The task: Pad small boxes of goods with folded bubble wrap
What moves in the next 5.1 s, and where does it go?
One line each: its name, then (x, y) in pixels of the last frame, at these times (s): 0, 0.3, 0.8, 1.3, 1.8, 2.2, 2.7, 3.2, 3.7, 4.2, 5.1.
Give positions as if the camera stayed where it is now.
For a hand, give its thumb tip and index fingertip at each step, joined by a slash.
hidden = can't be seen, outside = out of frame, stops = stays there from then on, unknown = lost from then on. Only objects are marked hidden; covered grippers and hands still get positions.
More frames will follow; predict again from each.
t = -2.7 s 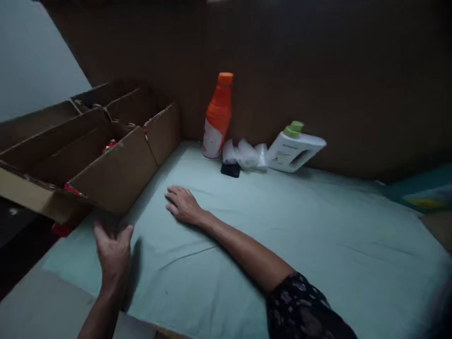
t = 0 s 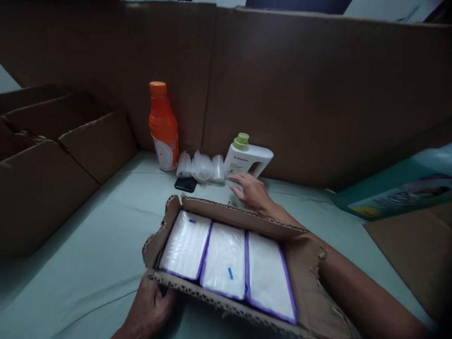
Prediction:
cardboard box of white tissue packs: (230, 268) (230, 263) (222, 249) (237, 247) (237, 247) (237, 247) (237, 247) (237, 247) (237, 234) (234, 231) (234, 231)
bubble wrap strip: (218, 169) (221, 176) outside outside outside outside outside outside outside outside outside
left hand: (174, 278)/(175, 273) (172, 279)/(175, 283) (188, 274)/(177, 249) outside/(188, 311) outside outside outside/(179, 331) outside/(144, 289) (190, 258)/(183, 222) outside outside/(200, 335)
right hand: (234, 186)/(228, 181) (231, 177)/(228, 176) outside outside outside outside outside outside/(277, 336) (273, 275)/(272, 256) outside/(258, 329) outside

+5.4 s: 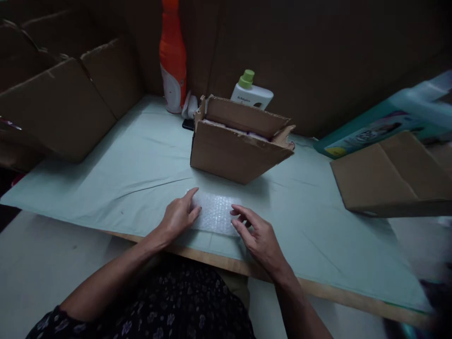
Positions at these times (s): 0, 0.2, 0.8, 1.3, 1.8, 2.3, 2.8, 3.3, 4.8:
bubble wrap strip: (213, 214) (211, 212) (216, 213) (210, 212) (223, 219) (229, 221) (233, 224) (236, 205) (133, 68)
left hand: (197, 207)/(197, 189) (190, 205)/(190, 184) (199, 206)/(202, 202) (194, 209)/(182, 181) (197, 211)/(189, 200) (207, 208)/(199, 203) (214, 214)/(204, 224) (212, 188)/(202, 159) (195, 139)/(184, 111)
right hand: (231, 219)/(225, 206) (228, 219)/(223, 210) (233, 209)/(231, 206) (238, 213)/(240, 216) (251, 217)/(258, 220) (256, 219)/(261, 222) (265, 220)/(265, 215) (291, 208)/(311, 192) (303, 153)/(301, 150)

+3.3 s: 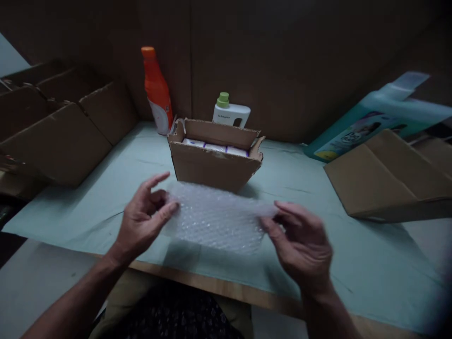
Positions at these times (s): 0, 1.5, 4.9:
cardboard box of red snack packets: (388, 179) (388, 179) (236, 200)
bubble wrap strip: (218, 218) (124, 105) (124, 105)
left hand: (179, 202)/(171, 175) (170, 158)/(161, 134) (189, 213)/(186, 184)
right hand: (260, 218)/(272, 200) (271, 163)/(272, 159) unknown

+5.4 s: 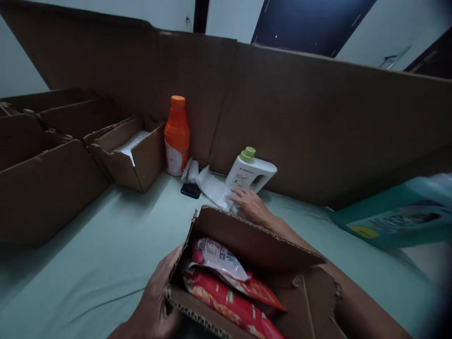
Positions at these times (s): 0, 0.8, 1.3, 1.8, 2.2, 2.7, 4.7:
cardboard box of red snack packets: (257, 308) (235, 283) (229, 282) (222, 281) (217, 280) (225, 281) (254, 306)
bubble wrap strip: (232, 201) (323, 319) (327, 322) (332, 325) (332, 325) (316, 324) (325, 325)
bubble wrap strip: (215, 189) (215, 189) (223, 196) (285, 210) (344, 294) (363, 305) (363, 305)
bubble wrap strip: (203, 177) (203, 177) (203, 177) (203, 177) (203, 177) (203, 177) outside
right hand: (238, 204)/(228, 200) outside/(314, 320) (245, 211)/(236, 207) (339, 223)/(328, 219) outside/(373, 336) (313, 322)/(293, 302) outside

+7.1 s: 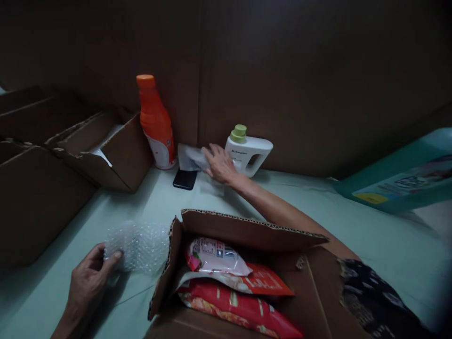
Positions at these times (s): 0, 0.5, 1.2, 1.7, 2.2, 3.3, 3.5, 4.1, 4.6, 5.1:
cardboard box of red snack packets: (244, 278) (244, 278) (242, 235) (238, 224) (231, 202) stops
bubble wrap strip: (138, 248) (90, 274) (159, 245) outside outside (203, 326) outside outside outside outside
bubble wrap strip: (194, 158) (176, 167) stops
left hand: (121, 250)/(116, 248) (69, 290)/(65, 277) (170, 243)/(167, 228) outside outside outside outside outside outside outside
right hand: (205, 164)/(201, 147) (258, 210)/(250, 201) (253, 261)/(257, 235) (216, 274)/(211, 245) (209, 333)/(209, 296) (212, 247)/(211, 243) (212, 245)/(210, 240) outside (198, 305)/(192, 275) outside

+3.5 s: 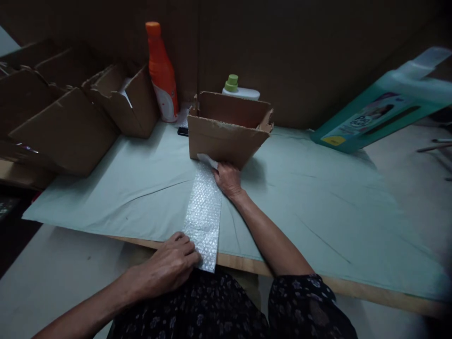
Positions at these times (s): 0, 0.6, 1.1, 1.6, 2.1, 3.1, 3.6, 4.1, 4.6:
bubble wrap strip: (203, 215) (208, 205) (205, 214) (215, 220) (213, 219) (204, 221) (208, 212) (206, 208) (206, 205)
left hand: (190, 259)/(198, 259) (194, 268)/(206, 251) (196, 267)/(204, 251) (183, 246)/(200, 234) (194, 253)/(211, 243) (189, 233)/(199, 227) (192, 233)/(196, 206) (198, 243)/(201, 223) (198, 237)/(202, 222)
right hand: (212, 170)/(211, 169) (196, 227)/(188, 214) (204, 197)/(199, 185) (212, 276)/(204, 255) (221, 213)/(219, 199) (208, 256)/(200, 246) (214, 251)/(213, 233) (217, 246)/(208, 240) (213, 239)/(207, 232)

